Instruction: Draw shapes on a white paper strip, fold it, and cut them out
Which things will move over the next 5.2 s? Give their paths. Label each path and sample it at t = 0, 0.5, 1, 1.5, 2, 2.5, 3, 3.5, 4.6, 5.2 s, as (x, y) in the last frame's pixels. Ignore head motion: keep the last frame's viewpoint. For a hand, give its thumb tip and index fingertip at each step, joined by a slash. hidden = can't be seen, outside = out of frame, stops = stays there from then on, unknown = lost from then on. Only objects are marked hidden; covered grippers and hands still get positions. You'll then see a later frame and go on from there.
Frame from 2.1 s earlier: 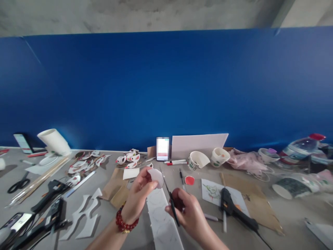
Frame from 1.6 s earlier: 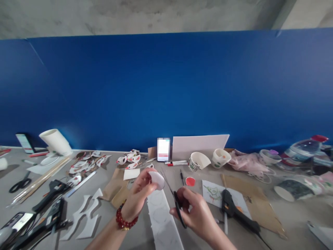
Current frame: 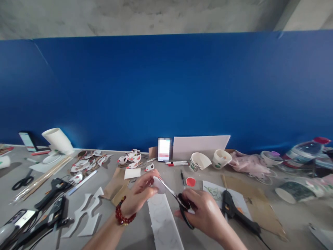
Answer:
left hand: (158, 187)/(160, 189) (159, 187)/(162, 192) (159, 188)/(160, 194) (158, 189)/(163, 194) (166, 185)/(162, 183) (161, 180)/(158, 178) (160, 181)/(157, 180) (160, 180)/(158, 176) (160, 180)/(157, 180) (158, 180)/(160, 174)
right hand: (176, 209)/(189, 209) (180, 213)/(191, 209) (181, 209)/(193, 208) (183, 210)/(196, 208) (179, 201)/(184, 201) (180, 208)/(193, 207) (179, 203)/(194, 206) (180, 210)/(192, 207) (178, 206)/(192, 207) (181, 205)/(196, 206)

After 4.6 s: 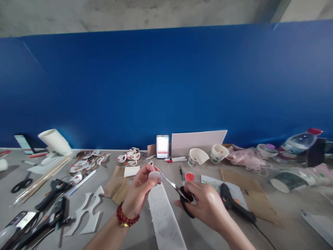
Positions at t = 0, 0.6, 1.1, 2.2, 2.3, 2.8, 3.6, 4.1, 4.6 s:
black-handled scissors: (178, 190) (181, 190) (183, 192) (185, 191) stops
left hand: (158, 177)/(156, 177) (157, 177)/(158, 171) (161, 179)/(163, 177) (161, 181)/(163, 180) (161, 182)/(162, 179) (163, 181)/(164, 181) (161, 180)/(160, 179) (161, 181)/(159, 180) (159, 178)/(159, 176)
right hand: (177, 201)/(191, 201) (180, 199)/(194, 200) (183, 200)/(196, 201) (184, 198)/(197, 197) (184, 200)/(196, 198) (185, 197)/(198, 200) (184, 200)/(197, 200) (185, 197)/(199, 201) (184, 201)/(198, 200)

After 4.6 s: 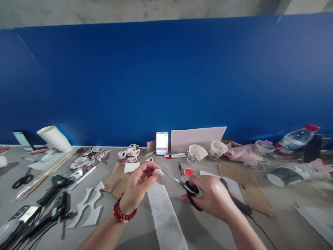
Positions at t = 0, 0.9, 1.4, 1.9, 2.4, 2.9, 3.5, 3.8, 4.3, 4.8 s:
black-handled scissors: (185, 186) (186, 181) (184, 188) (184, 187) (185, 187) (185, 186) (189, 183) (189, 184) (191, 175) (187, 176)
white teardrop paper cutout: (159, 175) (161, 177) (160, 175) (159, 174) (160, 175) (162, 175) (164, 177) (163, 177) (173, 182) (174, 185)
left hand: (159, 173)/(159, 170) (159, 173)/(158, 172) (160, 174)/(158, 174) (159, 173)/(156, 173) (160, 175)/(158, 174) (161, 176)/(158, 175) (161, 176)/(158, 175) (160, 175)/(158, 175) (167, 194)/(175, 198) (176, 189)/(172, 188)
right hand: (183, 194)/(197, 193) (184, 188)/(197, 189) (182, 196)/(195, 194) (183, 193)/(196, 193) (184, 191)/(196, 192) (185, 188)/(196, 191) (187, 191)/(199, 189) (188, 194)/(198, 191) (181, 182)/(185, 184) (179, 186)/(184, 186)

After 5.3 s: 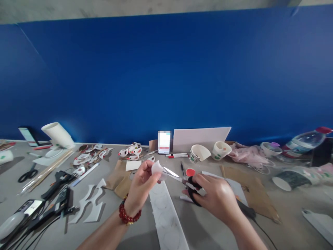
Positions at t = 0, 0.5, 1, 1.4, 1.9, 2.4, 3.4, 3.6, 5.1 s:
black-handled scissors: (186, 183) (187, 183) (187, 181) (189, 181) (197, 184) (193, 178) (195, 184) (196, 182) (193, 197)
white teardrop paper cutout: (158, 169) (159, 171) (161, 172) (163, 172) (171, 185) (175, 182) (164, 175) (166, 177) (168, 180)
left hand: (161, 171)/(158, 171) (162, 172)/(159, 173) (162, 172)/(159, 172) (161, 171)/(161, 165) (171, 186)/(173, 180) (178, 188)/(176, 185) (167, 179)/(168, 179) (170, 182)/(169, 181) (168, 181)/(171, 182)
right hand: (188, 187)/(198, 189) (187, 185)/(197, 188) (186, 183)/(198, 188) (186, 186)/(198, 185) (187, 189)/(186, 174) (183, 185)/(187, 180) (189, 189)/(199, 187) (189, 187)/(197, 188) (196, 203)/(204, 205)

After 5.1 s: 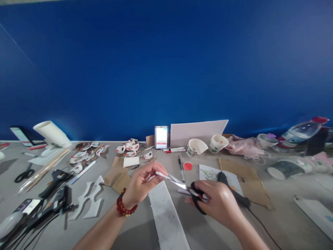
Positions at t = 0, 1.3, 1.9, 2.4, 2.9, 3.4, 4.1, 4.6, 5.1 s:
black-handled scissors: (189, 190) (189, 188) (189, 190) (189, 189) (189, 189) (191, 183) (183, 184) stops
white teardrop paper cutout: (163, 175) (163, 178) (163, 179) (163, 180) (163, 181) (164, 180) (158, 173) stops
left hand: (163, 176)/(166, 177) (164, 178)/(166, 180) (164, 180)/(166, 181) (166, 182)/(167, 182) (166, 183)/(167, 184) (164, 180)/(166, 181) (161, 175)/(160, 174) (158, 173)/(158, 174) (158, 174)/(158, 176)
right hand: (192, 195)/(199, 197) (190, 190)/(200, 195) (191, 193)/(203, 197) (191, 190)/(202, 194) (192, 188)/(202, 193) (192, 183)/(202, 189) (181, 190)/(193, 191) (183, 188)/(194, 191) (183, 187)/(196, 191)

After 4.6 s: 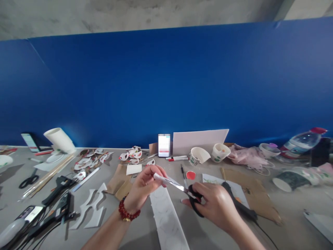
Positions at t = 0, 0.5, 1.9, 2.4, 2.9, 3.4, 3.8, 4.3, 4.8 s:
black-handled scissors: (188, 192) (189, 193) (193, 186) (193, 186) (199, 177) (195, 182) (194, 183) (196, 180) (193, 181)
white teardrop paper cutout: (160, 178) (161, 179) (167, 182) (177, 193) (173, 183) (170, 182) (171, 184) (177, 186) (180, 197)
left hand: (163, 179)/(163, 180) (164, 180)/(163, 182) (165, 182)/(166, 172) (175, 190)/(181, 182) (178, 185)/(175, 186) (175, 184)/(172, 187) (177, 186)/(173, 188) (175, 190)/(174, 179) (179, 203)/(177, 197)
right hand: (187, 197)/(198, 200) (187, 196)/(200, 200) (189, 193)/(201, 194) (182, 195)/(184, 187) (185, 185)/(188, 179) (185, 189)/(187, 187) (183, 191)/(183, 186) (183, 186)/(184, 184) (180, 187)/(182, 184)

